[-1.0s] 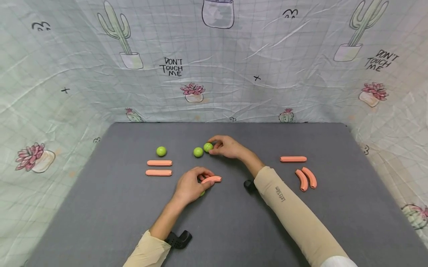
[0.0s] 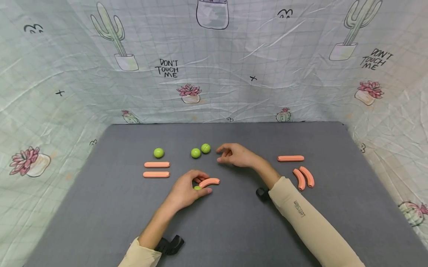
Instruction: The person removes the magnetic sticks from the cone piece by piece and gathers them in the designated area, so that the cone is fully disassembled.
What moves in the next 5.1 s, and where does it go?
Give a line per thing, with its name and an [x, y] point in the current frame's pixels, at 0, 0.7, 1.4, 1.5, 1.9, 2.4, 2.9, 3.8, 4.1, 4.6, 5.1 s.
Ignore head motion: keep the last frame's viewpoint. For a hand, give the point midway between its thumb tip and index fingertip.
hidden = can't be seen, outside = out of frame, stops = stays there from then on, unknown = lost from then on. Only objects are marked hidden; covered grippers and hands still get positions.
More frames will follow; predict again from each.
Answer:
curved pink magnetic stick: [209, 181] [211, 182] [221, 183] [221, 183] [223, 184] [226, 183] [227, 184] [235, 178] [239, 177] [238, 186] [237, 185]
green magnetic ball: [198, 190] [198, 191] [206, 185] [206, 186] [208, 185] [210, 184] stops
right hand: [216, 157] [221, 168] [221, 179] [220, 181] [220, 188] [223, 187] [222, 186] [228, 178] [233, 180] [240, 188] [237, 189]

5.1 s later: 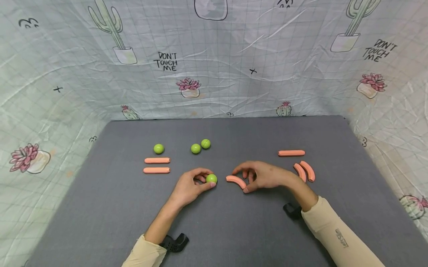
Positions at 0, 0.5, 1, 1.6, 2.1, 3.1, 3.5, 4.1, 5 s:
curved pink magnetic stick: [237, 180] [236, 182] [237, 184] [239, 184] [240, 183] [258, 168] [269, 166] [281, 166] [290, 169]
right hand: [237, 184] [233, 187] [233, 189] [233, 190] [234, 188] [253, 173] [264, 171] [276, 170] [285, 174]

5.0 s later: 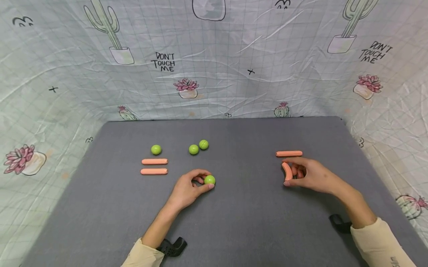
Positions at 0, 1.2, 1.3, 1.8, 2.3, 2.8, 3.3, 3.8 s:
green magnetic ball: hidden [210, 181] [210, 180] [209, 181] [209, 181] [205, 174] [191, 160] [182, 152]
right hand: [283, 175] [285, 177] [285, 176] [279, 170] [273, 170] [262, 172] [256, 169] [253, 168]

